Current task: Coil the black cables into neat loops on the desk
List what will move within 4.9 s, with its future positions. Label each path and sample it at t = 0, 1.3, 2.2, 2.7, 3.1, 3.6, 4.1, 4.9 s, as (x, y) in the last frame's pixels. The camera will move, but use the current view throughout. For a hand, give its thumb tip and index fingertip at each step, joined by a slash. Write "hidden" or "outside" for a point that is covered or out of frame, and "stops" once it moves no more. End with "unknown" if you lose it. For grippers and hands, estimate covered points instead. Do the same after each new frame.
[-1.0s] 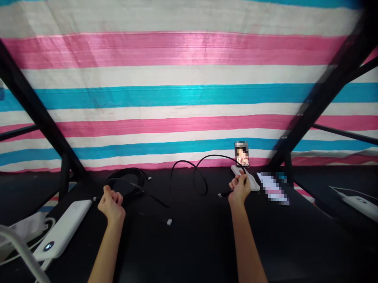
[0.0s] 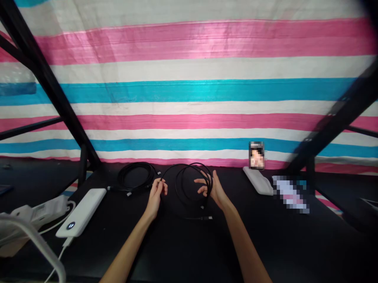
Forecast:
black cable: (189, 187) (189, 202) (189, 179) (189, 199) (189, 196) (189, 191) (187, 192) (192, 180)
left hand: (163, 181)/(165, 183) (180, 184)/(177, 191) (181, 183)/(184, 183) (178, 183)/(178, 193) (179, 182)/(180, 188) (171, 179)/(179, 186) (173, 182)/(177, 183) (184, 191)/(185, 181)
right hand: (212, 171)/(199, 171) (195, 187)/(195, 182) (208, 175)/(203, 171) (196, 183)/(196, 176) (207, 175)/(202, 186) (203, 179)/(200, 175) (198, 182)/(197, 184) (206, 179)/(206, 179)

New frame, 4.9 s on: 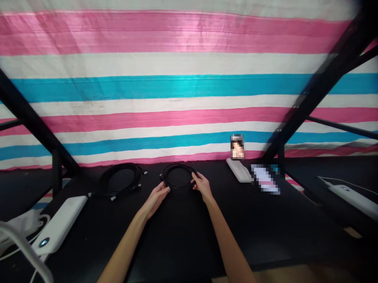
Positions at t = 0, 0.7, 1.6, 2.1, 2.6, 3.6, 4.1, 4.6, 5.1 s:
black cable: (120, 178) (120, 178) (120, 178) (120, 178) (120, 178) (119, 178) (105, 172) (123, 183) (168, 209)
left hand: (170, 188)/(171, 178) (151, 179)/(152, 176) (148, 182)/(150, 178) (140, 182)/(134, 178) (136, 185)/(132, 183) (133, 187)/(131, 183) (119, 176)/(115, 172) (145, 207)/(146, 204) (174, 244)/(177, 232)
right hand: (192, 173)/(192, 174) (199, 177)/(200, 169) (205, 174)/(207, 174) (205, 174)/(208, 175) (202, 173)/(202, 172) (199, 177)/(198, 169) (196, 176)/(194, 172) (188, 172)/(175, 178) (176, 185)/(171, 180)

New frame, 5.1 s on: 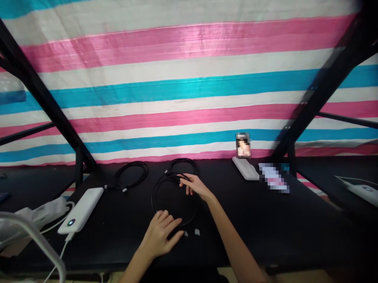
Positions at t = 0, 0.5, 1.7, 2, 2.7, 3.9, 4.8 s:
black cable: (174, 200) (173, 209) (181, 180) (180, 178) (177, 175) (175, 180) (174, 178)
left hand: (180, 230)/(182, 219) (159, 195)/(157, 190) (140, 184)/(138, 188) (122, 173)/(127, 179) (110, 176)/(119, 180) (133, 172)/(138, 177) (143, 174)/(144, 172)
right hand: (181, 179)/(178, 175) (182, 178)/(180, 184) (229, 160)/(224, 160) (243, 163)/(238, 160) (246, 165)/(243, 164) (221, 166)/(210, 166) (207, 164)/(193, 159)

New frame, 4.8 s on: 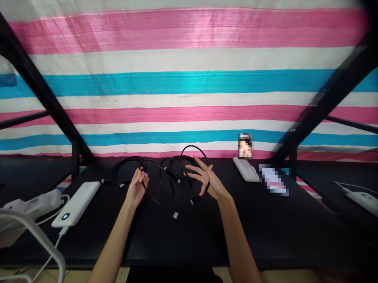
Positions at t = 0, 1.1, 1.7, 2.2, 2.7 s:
black cable: (174, 176) (174, 185) (175, 189) (173, 191) (187, 169)
left hand: (142, 170)/(143, 169) (159, 175)/(163, 176) (164, 178)/(166, 184) (161, 176)/(161, 185) (175, 186)/(171, 180)
right hand: (210, 164)/(195, 157) (184, 186)/(176, 176) (186, 178)/(189, 169) (184, 172)/(186, 180) (206, 167)/(208, 182)

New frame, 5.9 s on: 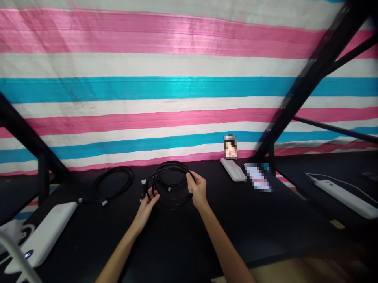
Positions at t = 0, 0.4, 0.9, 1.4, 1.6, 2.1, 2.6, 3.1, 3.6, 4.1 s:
black cable: (169, 186) (172, 183) (173, 198) (169, 203) (162, 201) (161, 192) (161, 192) (165, 202) stops
left hand: (160, 193)/(158, 187) (160, 193)/(153, 183) (149, 189)/(155, 182) (160, 194)/(162, 195) (148, 188)/(148, 199) (145, 189)/(141, 206) (150, 190)/(142, 207) (155, 193)/(146, 209) (152, 187)/(151, 201) (147, 187)/(160, 196)

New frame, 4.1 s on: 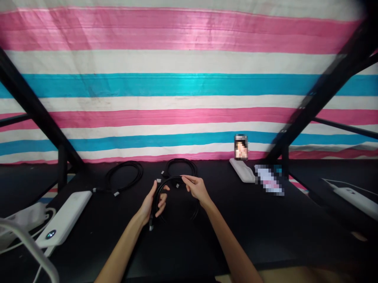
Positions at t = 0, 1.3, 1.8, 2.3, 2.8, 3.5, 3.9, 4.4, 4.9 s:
black cable: (175, 199) (175, 179) (182, 170) stops
black cable: (123, 177) (123, 177) (123, 177) (123, 177) (123, 177) (129, 182) (139, 184) (147, 186) (142, 183)
left hand: (157, 182)/(170, 191) (166, 185)/(167, 190) (178, 172)/(175, 174) (174, 182)/(173, 174) (145, 182)/(143, 175) (147, 179)/(146, 181) (161, 182)/(160, 180) (134, 186)/(128, 184) (126, 174)/(129, 177)
right hand: (183, 177)/(180, 177) (188, 173)/(187, 181) (191, 172)/(193, 168) (193, 171)/(195, 168) (198, 171)/(197, 169) (200, 174)/(197, 172) (183, 179)/(181, 179) (181, 183)/(179, 182) (180, 182)/(178, 181)

